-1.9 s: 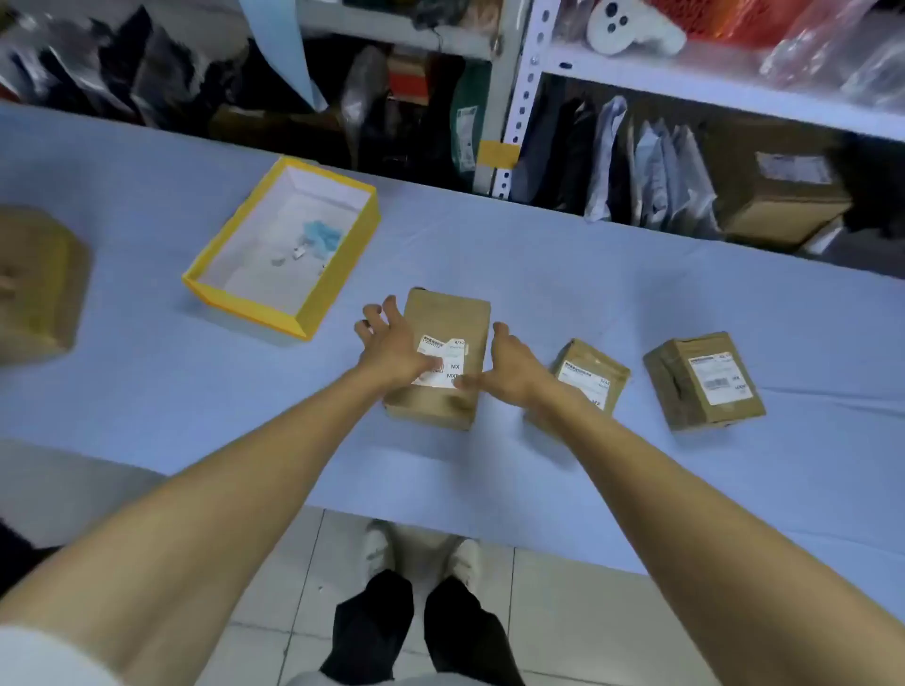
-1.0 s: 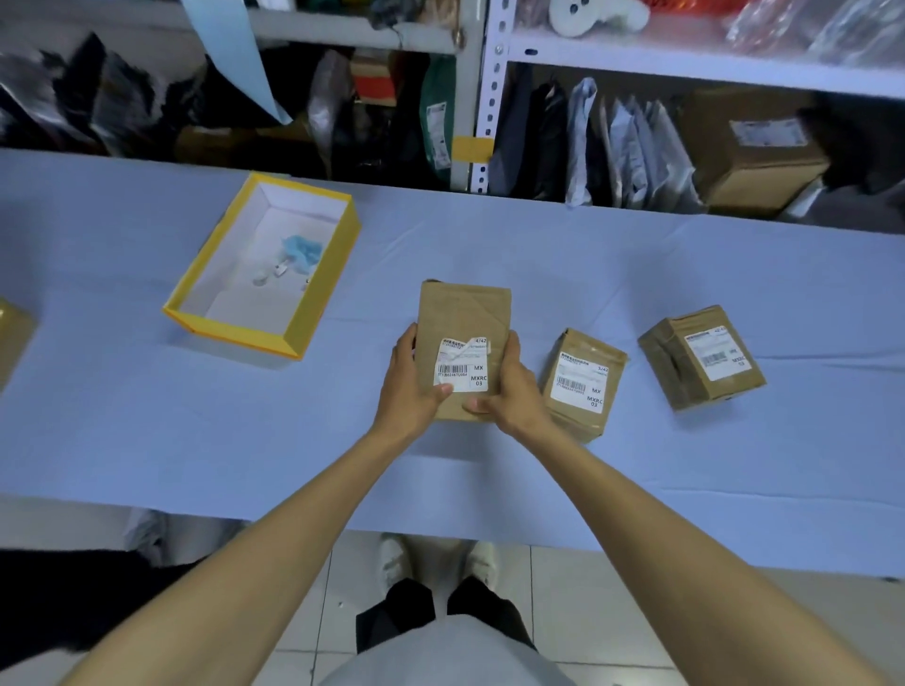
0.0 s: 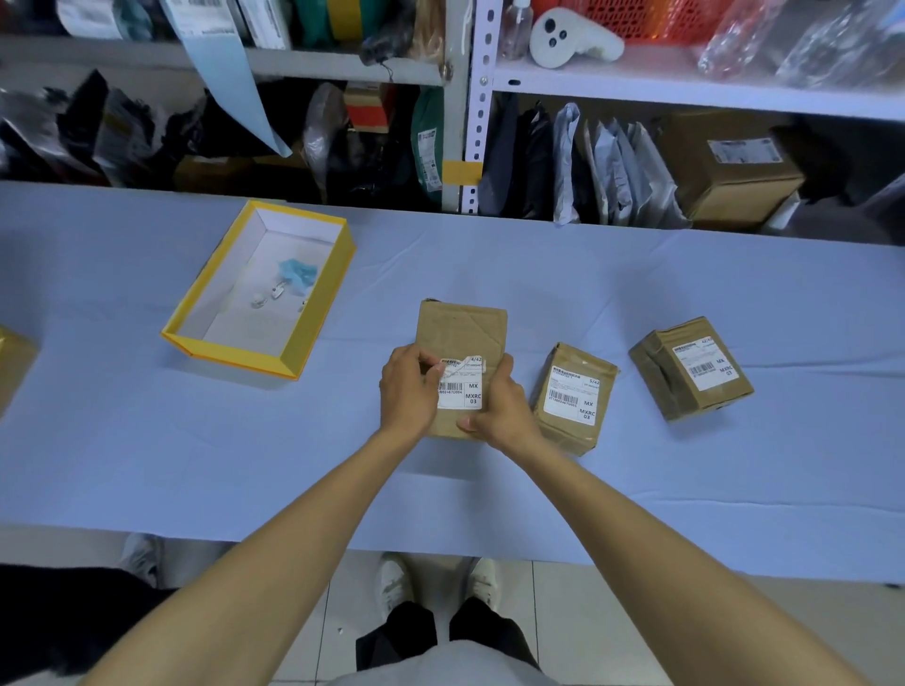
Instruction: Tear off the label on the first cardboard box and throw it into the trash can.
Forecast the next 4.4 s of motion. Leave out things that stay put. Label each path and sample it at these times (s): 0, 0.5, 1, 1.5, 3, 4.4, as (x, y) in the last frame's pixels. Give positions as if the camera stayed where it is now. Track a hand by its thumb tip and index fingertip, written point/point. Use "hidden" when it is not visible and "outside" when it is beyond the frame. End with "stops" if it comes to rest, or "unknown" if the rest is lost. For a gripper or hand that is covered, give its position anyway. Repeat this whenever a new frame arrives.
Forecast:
white barcode label: (461, 383) (460, 386) (462, 387) (462, 390) (467, 393) (478, 369)
right hand: (463, 423)/(493, 369) (462, 426)/(495, 367) (465, 425)/(499, 370) (465, 426)/(502, 368) (467, 430)/(508, 362) (481, 425)/(533, 355)

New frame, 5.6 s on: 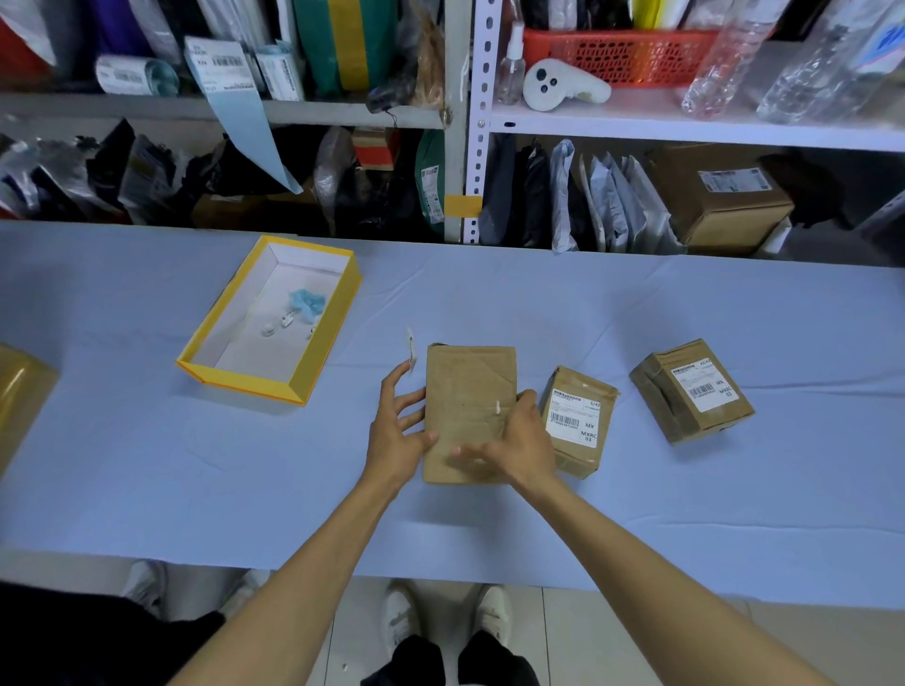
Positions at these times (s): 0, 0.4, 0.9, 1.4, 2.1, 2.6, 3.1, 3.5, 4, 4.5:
white barcode label: (410, 345) (404, 347) (391, 351) (398, 361) (397, 359) (416, 365) (453, 341) (470, 349) (488, 356) (465, 335)
left hand: (436, 436)/(411, 364) (434, 439)/(409, 366) (424, 444)/(396, 369) (424, 446)/(400, 375) (425, 443)/(398, 373) (424, 390)/(408, 364) (460, 348)/(443, 327) (479, 346)/(455, 320) (491, 336)/(492, 348) (475, 335)/(468, 336)
right hand: (445, 449)/(507, 410) (489, 396)/(510, 395) (469, 390)/(502, 389) (479, 409)/(504, 354) (443, 453)/(501, 360) (483, 401)/(500, 349) (466, 366)/(472, 330) (485, 366)/(470, 353) (502, 348)/(494, 328) (474, 334)/(469, 323)

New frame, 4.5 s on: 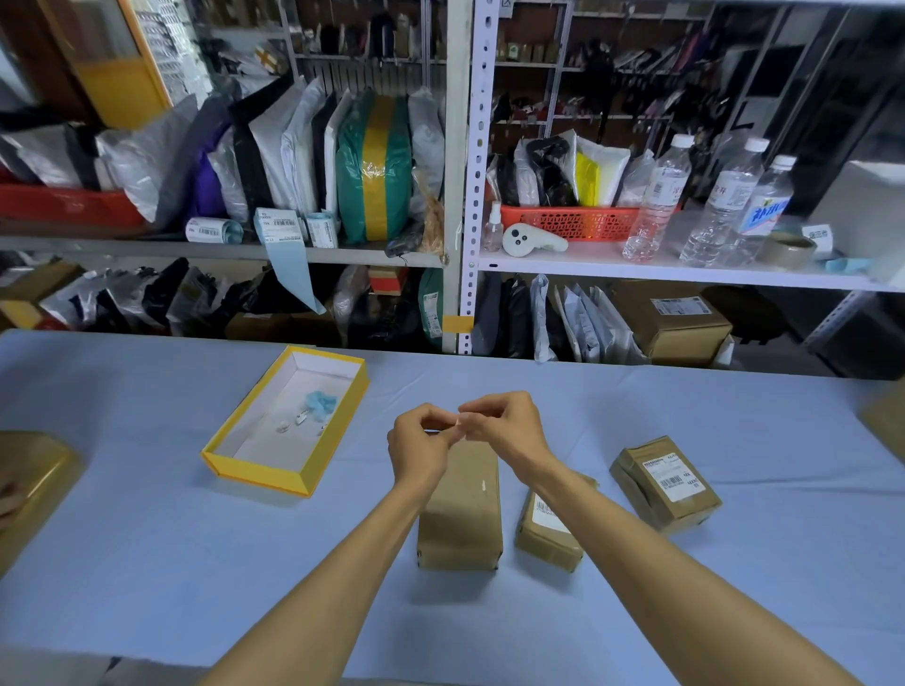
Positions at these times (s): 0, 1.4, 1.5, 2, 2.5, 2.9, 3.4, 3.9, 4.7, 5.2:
white barcode label: (458, 423) (467, 415) (470, 413) (557, 411) (750, 478) outside outside outside outside outside
left hand: (466, 423)/(460, 423) (457, 411)/(434, 401) (460, 409)/(442, 402) (551, 412)/(553, 410) (737, 479)/(745, 474) outside outside outside outside outside
right hand: (465, 421)/(461, 413) (476, 419)/(460, 419) (471, 415)/(469, 414) (563, 413)/(565, 415) (754, 485)/(754, 482) outside outside outside outside outside

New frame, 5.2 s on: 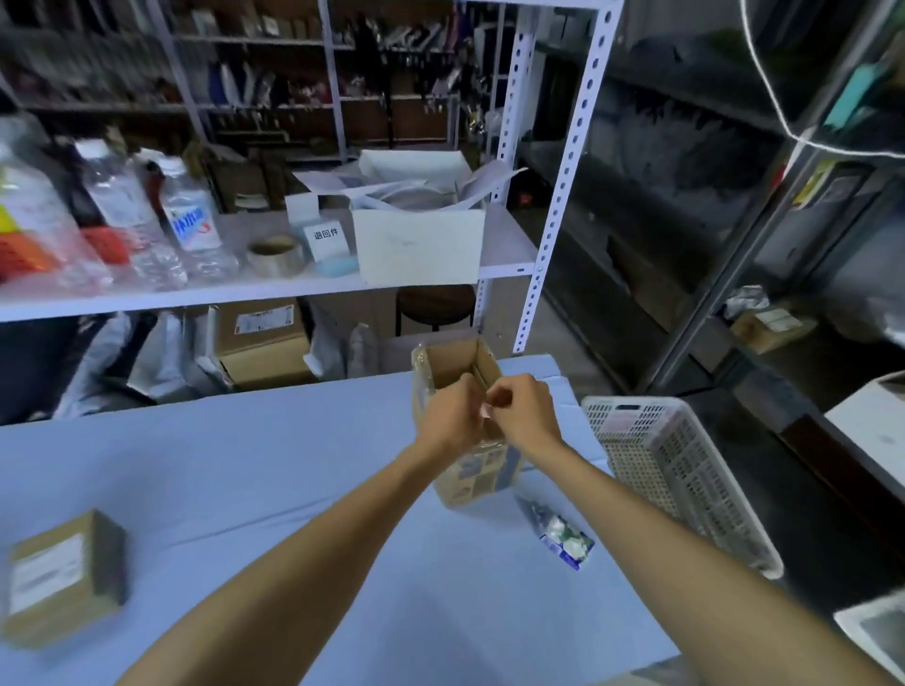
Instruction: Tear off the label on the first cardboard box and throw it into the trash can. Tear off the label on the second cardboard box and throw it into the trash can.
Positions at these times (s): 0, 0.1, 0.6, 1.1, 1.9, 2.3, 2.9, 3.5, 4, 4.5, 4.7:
left hand: (483, 415)/(480, 401) (479, 410)/(480, 390) (457, 380)/(460, 359) (265, 463)/(275, 436) outside outside outside outside outside outside outside
right hand: (490, 408)/(481, 407) (498, 397)/(485, 399) (482, 395)/(490, 401) (359, 426)/(369, 411) outside outside outside outside outside outside outside

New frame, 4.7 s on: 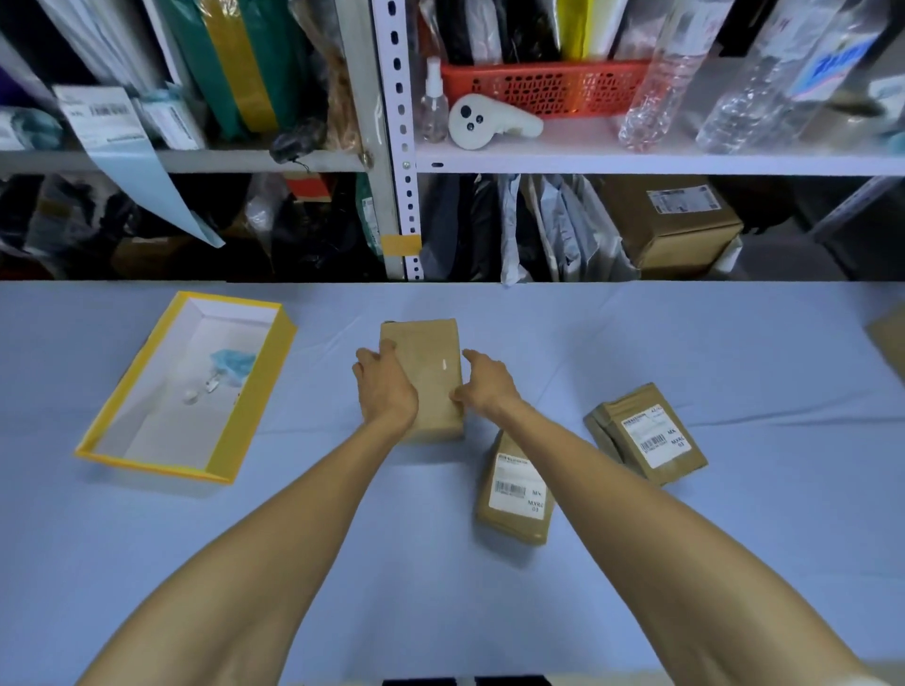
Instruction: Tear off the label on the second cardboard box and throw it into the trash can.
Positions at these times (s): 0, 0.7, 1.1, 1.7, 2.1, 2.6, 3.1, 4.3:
small brown cardboard box: (518, 488) (521, 482) (546, 461) (554, 462) (551, 468) stops
white barcode label: (518, 487) (520, 486) (546, 470) (561, 473) (556, 479) stops
left hand: (391, 373)/(392, 348) (504, 480)/(490, 453) (529, 475)/(516, 451) (549, 491)/(524, 444) (538, 496)/(522, 444) (557, 495)/(528, 441) (535, 496)/(515, 445) (526, 464)/(531, 466)
right hand: (457, 392)/(465, 356) (539, 482)/(563, 456) (561, 488)/(570, 423) (577, 503)/(574, 419) (576, 508)/(573, 432) (572, 506)/(572, 421) (567, 507)/(580, 418) (569, 514)/(584, 424)

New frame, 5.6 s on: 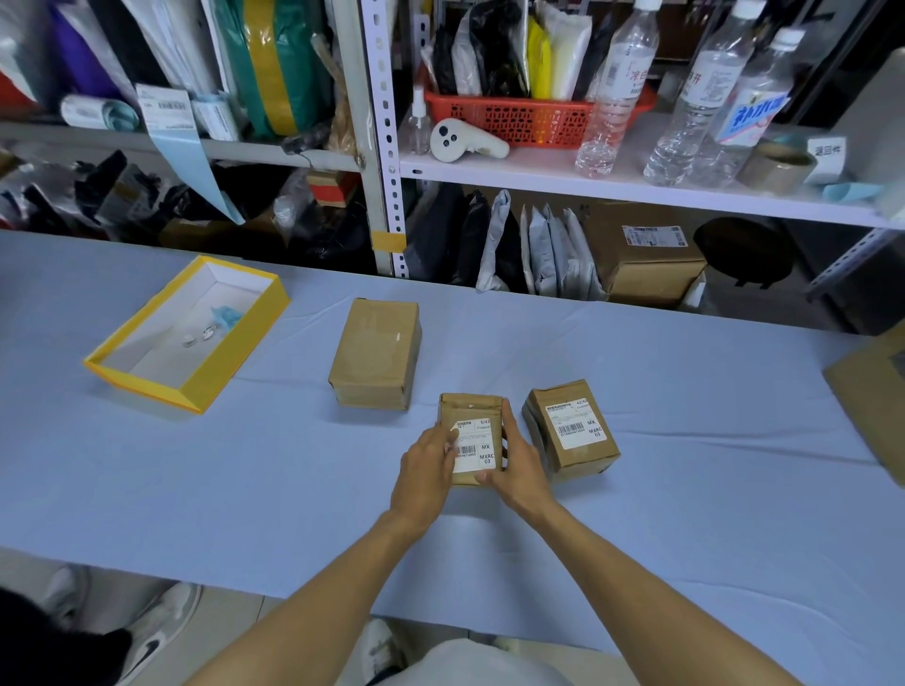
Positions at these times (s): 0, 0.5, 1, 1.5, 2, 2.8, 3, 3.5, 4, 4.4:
left hand: (451, 444)/(453, 427) (448, 426)/(448, 428) (453, 432)/(453, 433) (453, 429)/(452, 434) (454, 428)/(453, 432) (462, 430)/(457, 435) (461, 428)/(458, 434) (459, 430)/(455, 434) (459, 427)/(454, 433) (456, 418)/(456, 429)
right hand: (478, 478)/(506, 400) (479, 481)/(510, 403) (477, 489)/(509, 403) (472, 480)/(508, 399) (472, 479)/(510, 399) (471, 473)/(511, 397) (471, 470)/(510, 396) (472, 479)/(510, 397) (473, 478)/(512, 399) (478, 459)/(497, 406)

